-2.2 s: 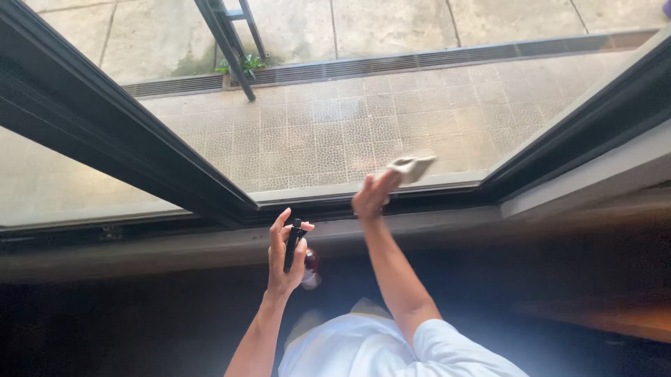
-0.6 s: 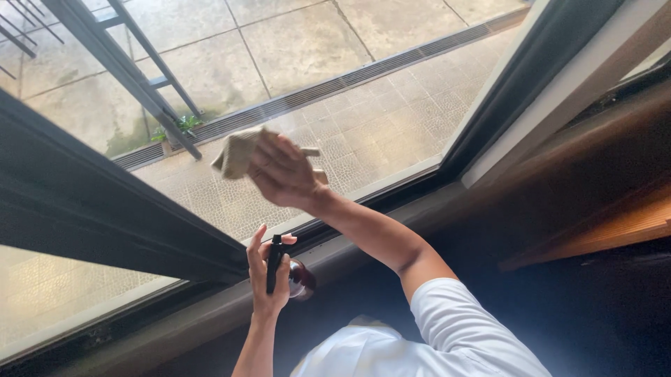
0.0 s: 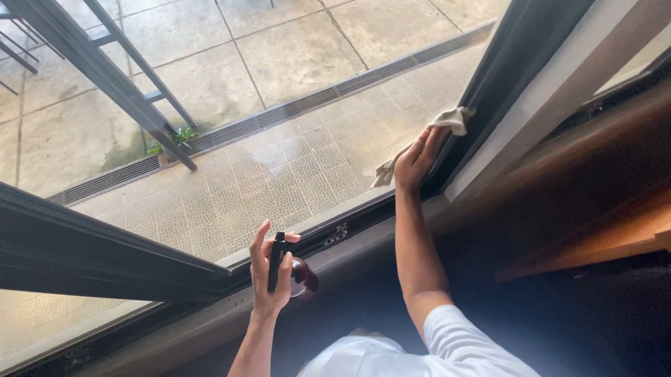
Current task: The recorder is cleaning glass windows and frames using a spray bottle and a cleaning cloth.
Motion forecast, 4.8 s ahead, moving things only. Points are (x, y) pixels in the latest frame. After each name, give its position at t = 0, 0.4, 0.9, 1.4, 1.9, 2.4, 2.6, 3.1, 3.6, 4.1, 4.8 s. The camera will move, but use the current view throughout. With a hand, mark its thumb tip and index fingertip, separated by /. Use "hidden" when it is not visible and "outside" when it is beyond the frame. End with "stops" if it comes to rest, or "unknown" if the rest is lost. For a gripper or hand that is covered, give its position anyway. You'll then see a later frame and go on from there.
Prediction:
dark spray bottle with black trigger: (294, 270) (305, 263) (313, 255) (314, 249) (320, 246) (333, 241) (338, 241) (338, 244) (320, 254) (315, 263) (309, 268)
beige cleaning cloth: (432, 134) (299, 104) (425, 60) (407, 63) outside (429, 87) (450, 14) (408, 178) (425, 116) (403, 190) (433, 125)
left hand: (286, 256)/(266, 222) (298, 250)/(276, 218) (306, 242)/(286, 209) (309, 236)/(291, 202) (315, 231)/(298, 197) (329, 228)/(314, 194) (334, 227)/(320, 194) (336, 230)/(326, 196) (321, 240)/(316, 206) (315, 251)/(315, 214) (309, 254)/(290, 209)
right hand: (417, 135)/(439, 116) (288, 131)/(286, 113) (380, 94)/(395, 69) (354, 101)/(383, 78) (417, 35)/(429, 3) (390, 111)/(416, 84) (391, 68)/(417, 33) (395, 180)/(412, 168) (390, 144)/(416, 116) (405, 185)/(414, 181) (396, 148)/(414, 125)

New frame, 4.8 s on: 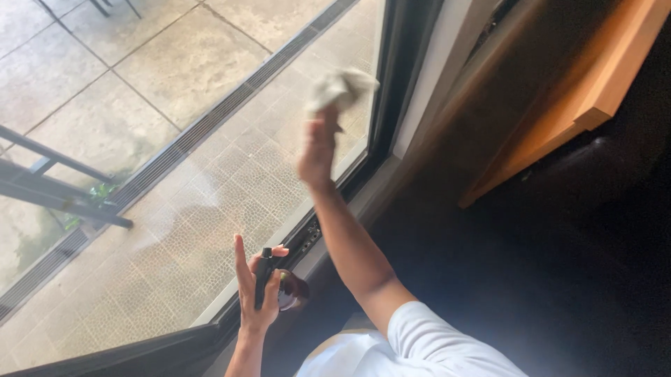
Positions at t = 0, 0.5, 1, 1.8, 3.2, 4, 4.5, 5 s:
dark spray bottle with black trigger: (281, 285) (277, 290) (275, 295) (227, 352) outside outside outside outside
beige cleaning cloth: (340, 92) (333, 137) (359, 146) (231, 203) outside outside outside outside
left hand: (275, 270)/(235, 236) (271, 280)/(232, 244) (271, 283)/(230, 249) (218, 341)/(162, 325) outside outside outside outside
right hand: (315, 130)/(323, 100) (314, 153)/(332, 130) (351, 150)/(363, 135) (203, 242)/(213, 219) outside outside outside outside

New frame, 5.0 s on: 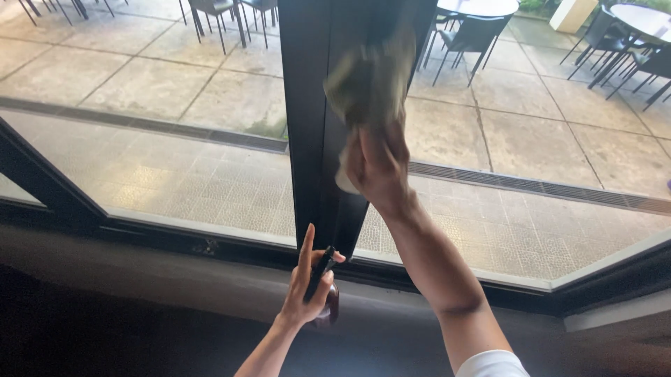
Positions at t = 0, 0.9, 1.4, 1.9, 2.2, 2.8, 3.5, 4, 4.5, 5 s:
dark spray bottle with black trigger: (325, 292) (317, 290) (307, 295) (311, 293) (308, 290) (301, 288) (269, 284) (273, 288) (267, 283) (275, 282)
beige cleaning cloth: (365, 89) (346, 132) (323, 225) (348, 125) (338, 225) (391, 83) (331, 233) (306, 138) (302, 225) (304, 215)
left hand: (328, 272)/(308, 228) (323, 270)/(307, 224) (315, 275)/(296, 231) (314, 273)/(296, 230) (313, 269)/(295, 226) (304, 270)/(289, 224) (277, 268)/(270, 220) (285, 268)/(279, 221) (282, 266)/(272, 219) (287, 265)/(285, 217)
right hand: (358, 129)/(351, 104) (335, 168)/(333, 151) (331, 234)/(323, 228) (346, 128)/(355, 103) (323, 234)/(327, 224) (350, 123)/(362, 91) (318, 243)/(318, 232) (292, 162)/(300, 149) (306, 237)/(314, 232) (300, 228)/(306, 220)

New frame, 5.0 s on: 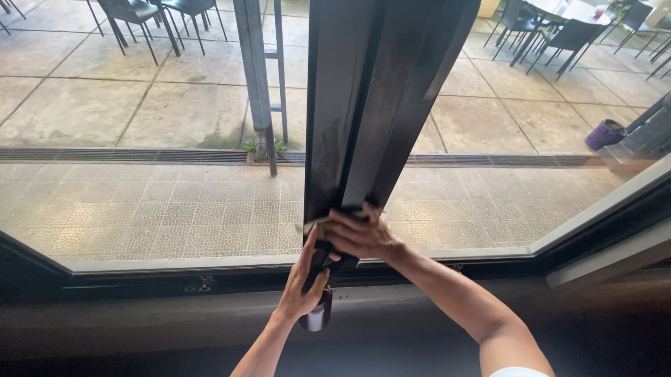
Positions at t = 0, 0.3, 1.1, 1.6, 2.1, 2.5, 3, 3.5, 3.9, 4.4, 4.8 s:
beige cleaning cloth: (327, 223) (331, 190) (321, 245) (385, 160) (350, 254) (375, 184) (370, 209) (360, 204) (362, 147) (343, 191) (377, 16)
right hand: (326, 237)/(331, 228) (334, 197)/(338, 198) (340, 252)/(327, 249) (364, 182)/(368, 167) (333, 261)/(332, 247) (349, 203)/(351, 184) (333, 221)/(349, 202) (342, 213)/(344, 202) (340, 173)/(341, 152) (340, 203)/(332, 195) (341, 80)/(337, 51)

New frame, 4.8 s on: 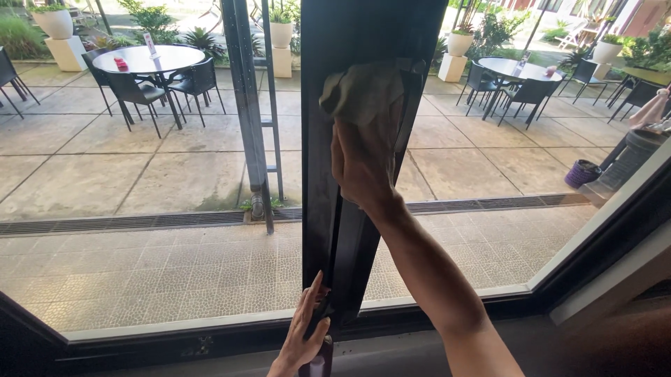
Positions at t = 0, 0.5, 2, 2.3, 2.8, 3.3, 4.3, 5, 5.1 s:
dark spray bottle with black trigger: (318, 348) (310, 353) (309, 362) (314, 359) (329, 357) (346, 342) (340, 350) (335, 359) (335, 360)
beige cleaning cloth: (363, 94) (344, 209) (330, 266) (330, 309) (394, 238) (367, 311) (390, 267) (363, 301) (366, 278)
left hand: (325, 323)/(318, 277) (324, 326)/(314, 277) (309, 349)/(303, 294) (314, 348)/(309, 293) (328, 344)/(323, 287) (353, 321)/(342, 282) (345, 334)/(341, 277) (341, 338)/(335, 282) (341, 337)/(334, 283)
right hand: (337, 142)/(332, 121) (335, 228)/(328, 218) (317, 274)/(317, 261) (327, 327)/(324, 304) (361, 249)/(380, 232) (342, 319)/(357, 303) (363, 277)/(369, 262) (352, 313)/(345, 302) (350, 290)/(348, 278)

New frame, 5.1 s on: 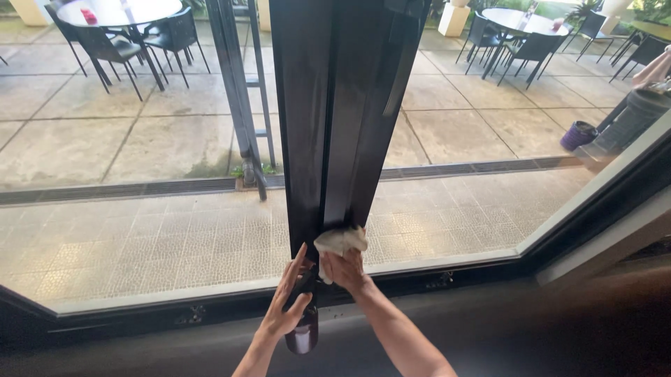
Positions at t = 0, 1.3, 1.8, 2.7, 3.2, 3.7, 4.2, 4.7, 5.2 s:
dark spray bottle with black trigger: (302, 322) (296, 309) (292, 314) (286, 318) (285, 320) (283, 316) (279, 318) (284, 315) (286, 315)
beige cleaning cloth: (340, 243) (328, 157) (319, 248) (296, 219) (315, 153) (309, 276) (340, 162) (335, 257) (351, 222)
left hand: (309, 300)/(302, 249) (308, 289)/(302, 240) (299, 293)/(289, 246) (294, 298)/(290, 245) (295, 299)/(295, 248) (289, 301)/(292, 250) (285, 305)/(289, 251) (288, 302)/(297, 252) (290, 303)/(297, 253)
right hand: (324, 254)/(321, 243) (308, 181)/(307, 167) (323, 259)/(328, 256) (304, 237)/(300, 224) (307, 181)/(307, 166) (315, 281)/(307, 269) (331, 164)/(338, 148) (316, 264)/(333, 248) (321, 241)/(338, 218)

